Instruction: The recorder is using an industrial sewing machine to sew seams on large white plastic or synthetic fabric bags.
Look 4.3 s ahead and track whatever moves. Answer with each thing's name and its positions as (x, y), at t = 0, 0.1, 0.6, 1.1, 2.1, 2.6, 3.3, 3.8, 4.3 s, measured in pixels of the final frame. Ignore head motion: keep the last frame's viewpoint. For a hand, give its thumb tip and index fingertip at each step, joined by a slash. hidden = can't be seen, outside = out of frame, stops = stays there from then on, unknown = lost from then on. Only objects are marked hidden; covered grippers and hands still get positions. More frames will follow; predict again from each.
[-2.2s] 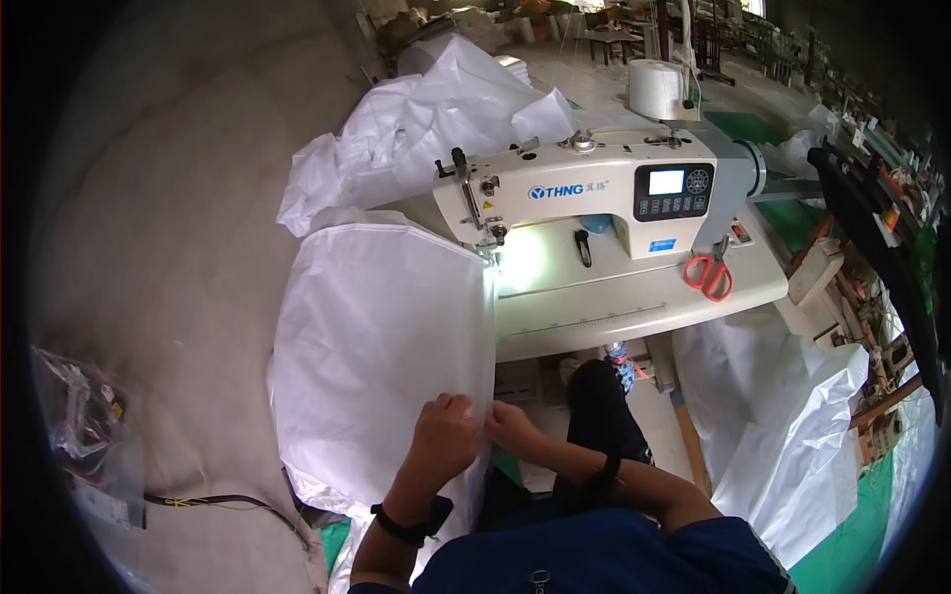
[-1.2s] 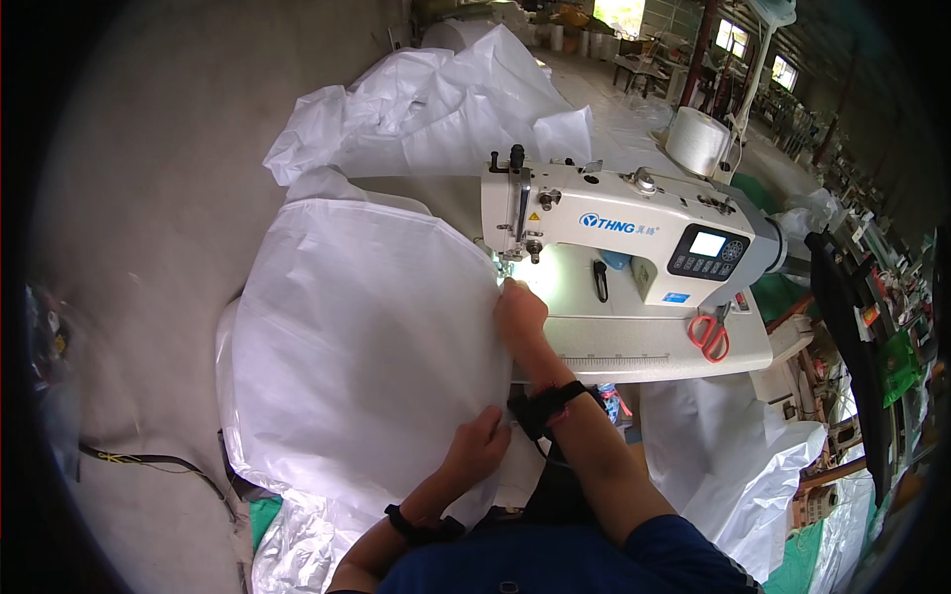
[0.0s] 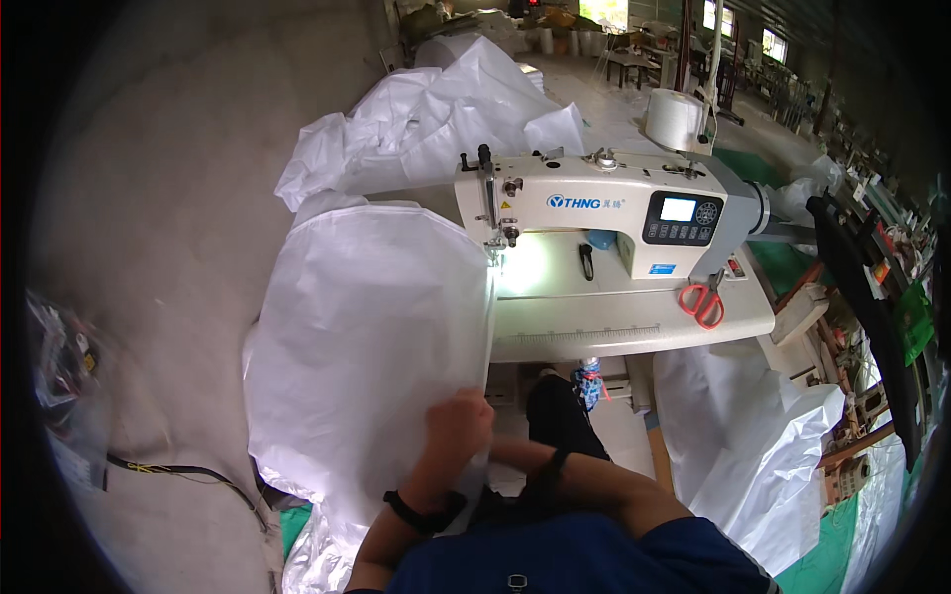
large white plastic fabric bag: (371, 349) (372, 348) (375, 348) (382, 324) (373, 314) (368, 280) (362, 300) (363, 357) (365, 365)
left hand: (481, 404)/(476, 406) (483, 403)/(477, 406) (500, 396)/(500, 400) (402, 364)/(396, 349) (324, 376)/(310, 359) (322, 302)/(322, 293) (362, 348)/(356, 328) (449, 402)/(427, 371) (412, 421)/(415, 419)
right hand: (448, 423)/(448, 428) (489, 361)/(494, 363) (499, 332)/(504, 313) (496, 333)/(502, 307) (424, 364)/(437, 360) (426, 353)/(438, 350) (393, 454)/(394, 453) (464, 472)/(454, 474) (490, 431)/(496, 431)

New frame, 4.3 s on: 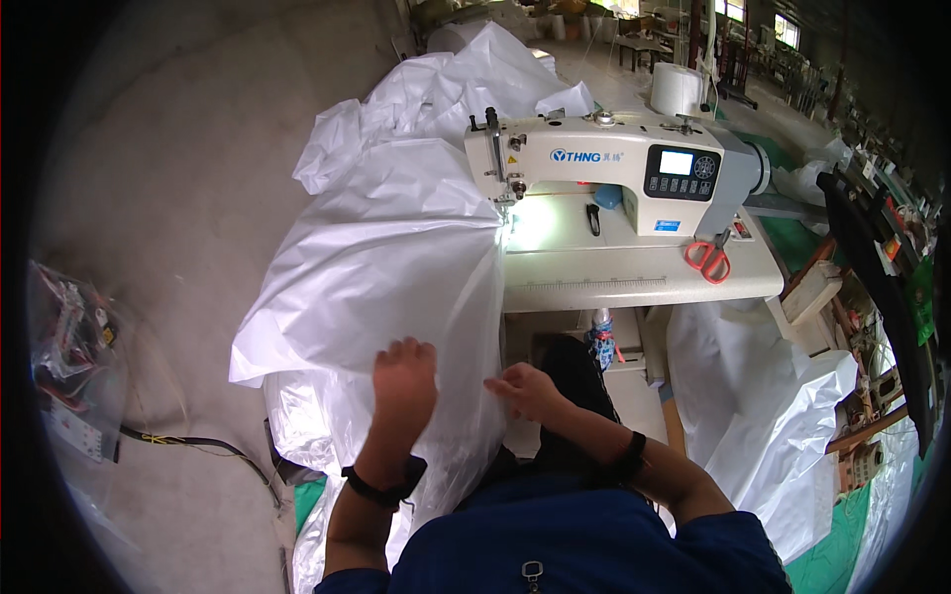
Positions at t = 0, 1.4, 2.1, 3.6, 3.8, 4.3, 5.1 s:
large white plastic fabric bag: (379, 312) (357, 333) (383, 337) (365, 351) (372, 340) (381, 307) (366, 343)
left hand: (423, 364)/(425, 362) (416, 364)/(406, 359) (475, 409)/(430, 374) (375, 440)/(370, 435) (385, 454)/(381, 452) (416, 459)/(415, 456) (424, 466)/(418, 463)
right hand: (500, 380)/(507, 383) (426, 431)/(416, 421) (471, 400)/(458, 403) (382, 450)/(387, 445) (373, 489)/(370, 481) (411, 467)/(419, 475) (411, 548)/(404, 539)

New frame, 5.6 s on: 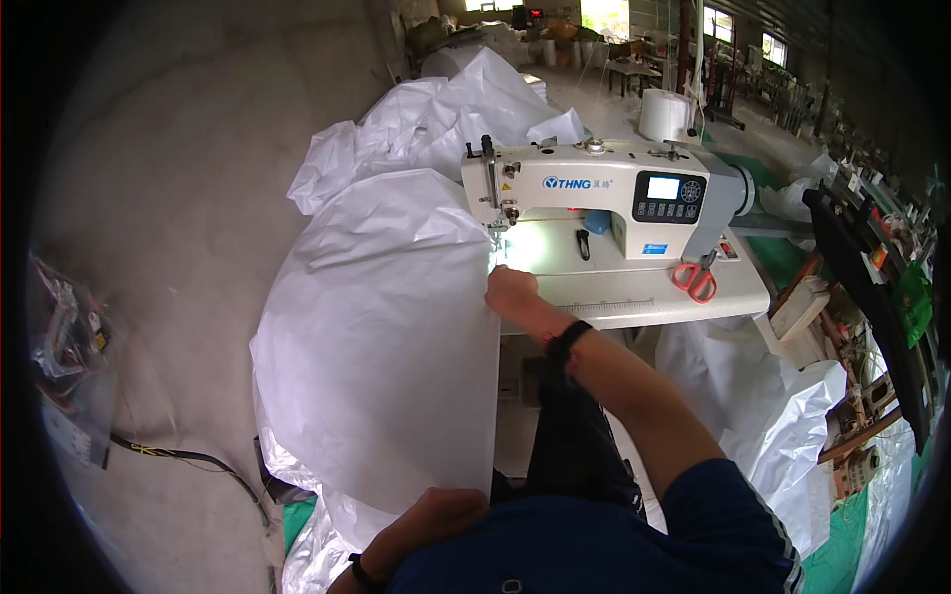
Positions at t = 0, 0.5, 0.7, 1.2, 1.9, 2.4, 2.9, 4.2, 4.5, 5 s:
large white plastic fabric bag: (379, 349) (385, 321) (386, 309) (388, 298) (390, 293) (390, 290) (388, 286) (378, 302) (370, 300) (330, 332)
left hand: (483, 512)/(474, 512) (470, 471)/(461, 474) (473, 450)/(469, 450) (487, 401)/(481, 404) (431, 352)/(423, 328) (391, 308)/(381, 283) (387, 279)/(381, 259) (370, 344)/(356, 297) (280, 331)/(285, 314) (233, 225)/(236, 223)
right hand: (492, 295)/(500, 288) (498, 324)/(507, 294) (499, 328)/(509, 298) (497, 339)/(510, 303) (501, 342)/(511, 308) (498, 314)/(503, 291) (502, 278)/(505, 274) (504, 274)/(507, 274) (502, 271)/(508, 271) (522, 277)/(515, 278)

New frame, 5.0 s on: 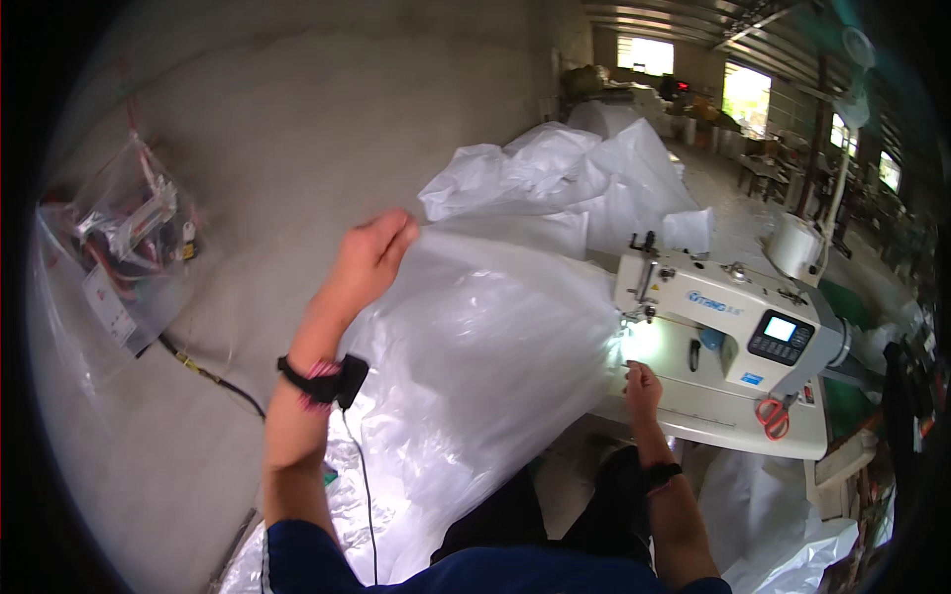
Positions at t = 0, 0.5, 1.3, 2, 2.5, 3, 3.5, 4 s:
large white plastic fabric bag: (468, 371) (490, 358) (492, 360) (488, 308) (488, 342) (494, 357) (506, 360) (497, 360)
left hand: (402, 232)/(405, 231) (568, 510)/(571, 516) (481, 345)/(468, 330) (506, 288)/(503, 285) (466, 350)/(469, 331) (524, 436)/(511, 390) (476, 390)/(492, 369) (545, 454)/(542, 456)
right hand: (633, 367)/(626, 365) (581, 440)/(571, 443) (568, 442)/(557, 440) (461, 380)/(466, 373) (459, 501)/(449, 486) (502, 467)/(485, 467) (539, 475)/(534, 486) (619, 346)/(632, 346)

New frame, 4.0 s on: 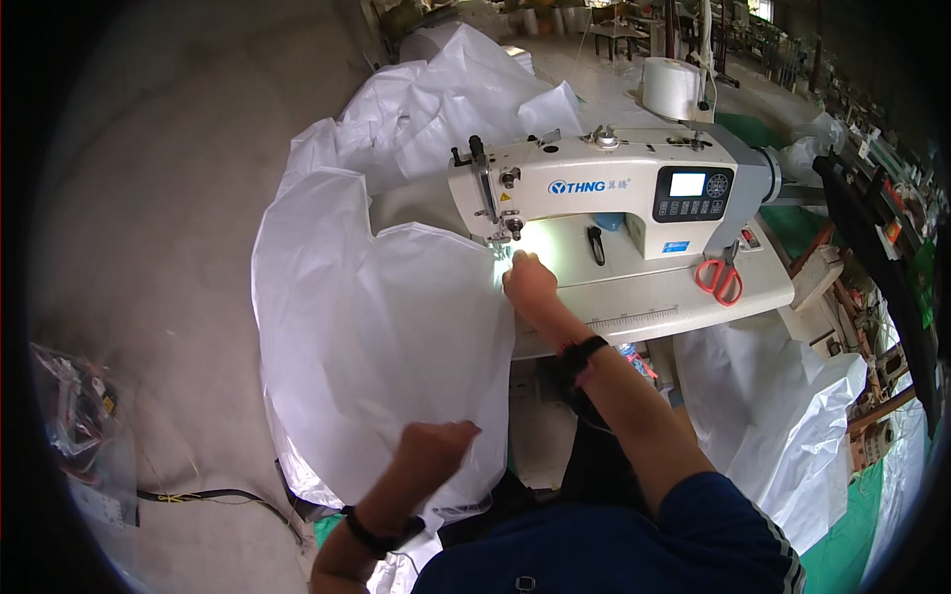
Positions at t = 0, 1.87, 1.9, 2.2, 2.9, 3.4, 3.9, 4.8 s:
large white plastic fabric bag: (386, 349) (386, 355) (386, 356) (377, 352) (380, 348) (377, 358) (380, 336) (400, 314)
left hand: (469, 437)/(468, 440) (519, 428)/(514, 429) (522, 428)/(517, 429) (523, 429)/(515, 428) (518, 404)/(510, 403) (526, 411)/(514, 414) (433, 393)/(427, 386) (392, 308)/(384, 299)
right hand: (507, 272)/(521, 265) (509, 275)/(516, 273) (507, 273)/(513, 271) (508, 288)/(512, 283) (502, 397)/(484, 394) (509, 325)/(517, 304) (516, 338)/(518, 313) (529, 389)/(531, 378)

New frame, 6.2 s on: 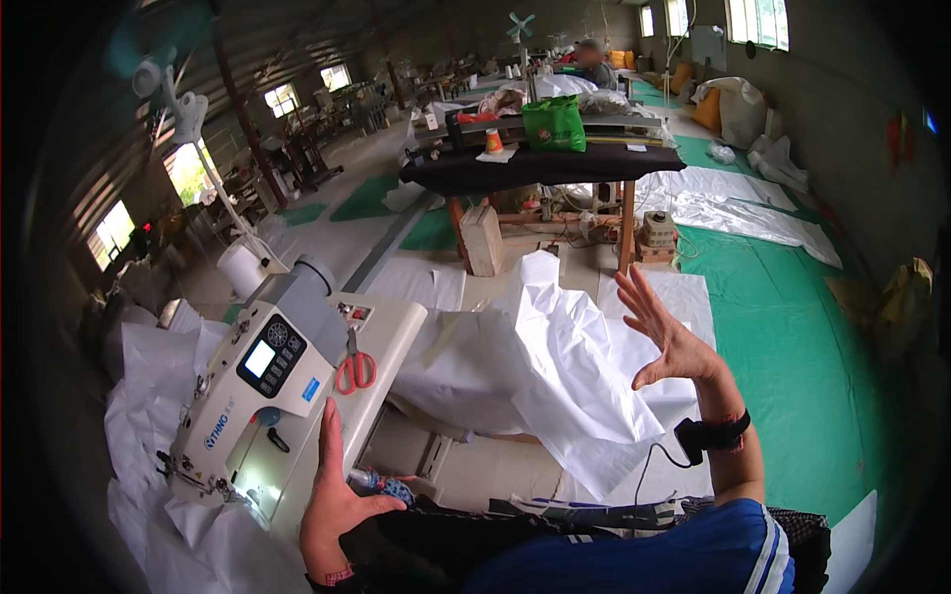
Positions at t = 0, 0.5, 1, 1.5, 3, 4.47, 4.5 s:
left hand: (405, 509)/(331, 409) (406, 511)/(331, 416) (463, 530)/(425, 475) (465, 460)/(409, 367) (462, 474)/(431, 401) (424, 566)/(414, 552) (428, 566)/(409, 549)
right hand: (638, 395)/(637, 266) (612, 398)/(611, 275) (558, 472)/(539, 404) (531, 434)/(521, 321) (534, 446)/(513, 356) (419, 510)/(389, 454) (412, 492)/(385, 428)

